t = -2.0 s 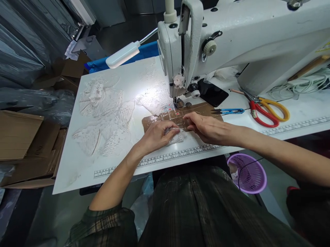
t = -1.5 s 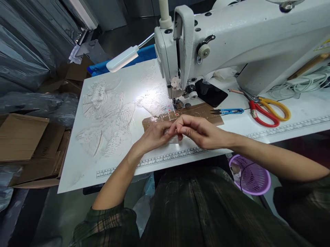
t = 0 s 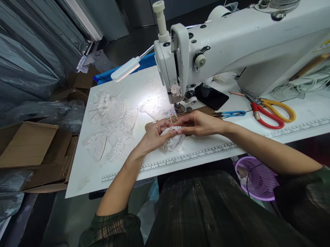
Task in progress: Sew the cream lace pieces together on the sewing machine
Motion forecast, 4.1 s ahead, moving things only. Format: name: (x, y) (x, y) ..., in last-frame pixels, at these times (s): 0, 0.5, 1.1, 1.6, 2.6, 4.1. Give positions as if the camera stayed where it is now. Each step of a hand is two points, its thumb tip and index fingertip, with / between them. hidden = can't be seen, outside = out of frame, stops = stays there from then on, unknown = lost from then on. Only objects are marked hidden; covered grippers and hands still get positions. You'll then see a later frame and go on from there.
cream lace piece: (173, 138) (173, 132) (173, 134) (175, 145) (178, 136) (174, 143)
left hand: (179, 133)/(174, 130) (171, 121)/(169, 124) (179, 130)/(171, 121) (181, 139)/(174, 148) (172, 128)/(170, 127) (166, 134)/(167, 124)
right hand: (178, 136)/(174, 131) (174, 125)/(180, 126) (177, 123)/(180, 125) (181, 116)/(188, 119) (186, 105)/(191, 112) (170, 135)/(168, 140)

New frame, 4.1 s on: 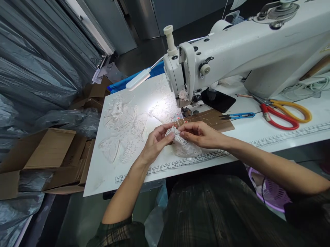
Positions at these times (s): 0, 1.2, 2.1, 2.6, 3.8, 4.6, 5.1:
cream lace piece: (183, 144) (182, 147) (186, 149) (135, 137) (181, 137) (181, 134) (176, 132)
cream lace piece: (162, 112) (162, 112) (162, 112) (162, 112) (158, 120) (152, 122) (152, 122)
left hand: (175, 135)/(175, 126) (177, 140)/(172, 126) (182, 144)/(183, 139) (145, 129)/(143, 127) (160, 125)/(162, 126) (180, 139)/(184, 128) (188, 152)/(188, 148)
right hand: (179, 136)/(177, 142) (178, 140)/(175, 137) (181, 126)/(185, 130) (223, 160)/(229, 163) (199, 141)/(189, 134) (246, 183)/(254, 191) (193, 129)/(184, 127)

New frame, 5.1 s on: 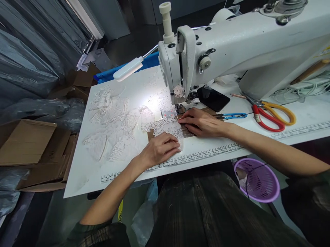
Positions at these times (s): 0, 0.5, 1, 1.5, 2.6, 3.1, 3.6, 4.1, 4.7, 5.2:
cream lace piece: (169, 130) (170, 130) (169, 129) (168, 129) (171, 136) (174, 129) (174, 129) (175, 129) (175, 126) (176, 122)
left hand: (181, 151)/(181, 148) (181, 149)/(180, 144) (174, 144)/(177, 140) (176, 146)/(177, 143) (175, 130)/(175, 123) (176, 123)/(178, 115) (176, 122)/(180, 116) (176, 121)/(178, 118) (176, 121)/(178, 117) (177, 119)/(177, 113)
right hand: (186, 128)/(178, 125) (186, 128)/(177, 124) (188, 126)/(177, 123) (188, 132)/(177, 131) (187, 134)/(176, 133) (186, 128)/(176, 125) (187, 127)/(177, 125) (187, 127)/(178, 125) (186, 125)/(178, 120) (187, 120)/(180, 113)

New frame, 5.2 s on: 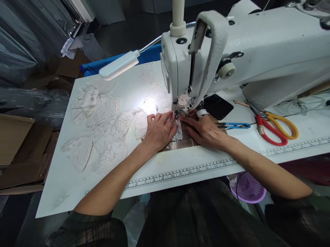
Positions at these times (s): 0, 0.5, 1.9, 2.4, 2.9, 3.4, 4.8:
cream lace piece: (175, 129) (174, 127) (174, 125) (175, 127) (170, 123) (169, 121) (164, 112)
left hand: (177, 126)/(176, 118) (170, 129)/(171, 127) (176, 139)/(178, 138) (181, 143)/(179, 140) (179, 140)/(179, 135) (179, 141)/(179, 130) (178, 135)/(175, 117)
right hand: (187, 128)/(179, 119) (198, 122)/(191, 118) (190, 121)/(184, 120) (188, 130)/(178, 129) (186, 129)/(178, 124) (186, 127)/(178, 121) (192, 114)/(189, 119)

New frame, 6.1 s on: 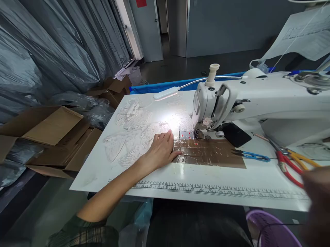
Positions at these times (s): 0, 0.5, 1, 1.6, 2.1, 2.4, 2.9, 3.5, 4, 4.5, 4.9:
cream lace piece: (167, 139) (185, 157) (191, 168) (191, 167) (194, 179) (195, 180) (195, 181) (190, 170) (198, 166) (201, 166) (196, 165)
cream lace piece: (150, 133) (158, 145) (164, 147) (174, 145) (176, 147) (178, 147) (176, 147) (178, 140) (170, 135) stops
blue thread snips: (252, 156) (252, 156) (252, 156) (252, 156) (247, 156) (222, 159) (190, 158) (232, 149) stops
left hand: (181, 151)/(176, 139) (197, 186)/(201, 176) (176, 163)/(180, 157) (184, 143)/(186, 139) (191, 162)/(190, 145) (192, 167)/(193, 148) (191, 166)/(192, 147) (190, 157)/(177, 132) (198, 183)/(205, 177) (197, 151)/(197, 138) (198, 152)/(196, 139)

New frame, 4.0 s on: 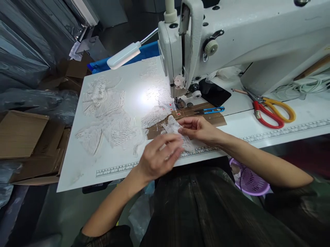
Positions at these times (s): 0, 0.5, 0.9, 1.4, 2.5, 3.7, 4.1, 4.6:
cream lace piece: (179, 135) (183, 135) (179, 135) (171, 130) (169, 135) (165, 124) (166, 123) (160, 119)
left hand: (181, 151)/(185, 143) (177, 120)/(176, 108) (179, 122)/(176, 109) (171, 115)/(171, 105) (177, 125)/(175, 121) (175, 141)/(170, 138) (165, 129)/(165, 132) (150, 124)/(149, 126)
right hand: (177, 134)/(173, 129) (180, 129)/(173, 123) (179, 119)/(180, 122) (181, 113)/(182, 117) (176, 122)/(179, 123) (181, 113)/(186, 117) (185, 131)/(186, 133) (181, 117)/(183, 123)

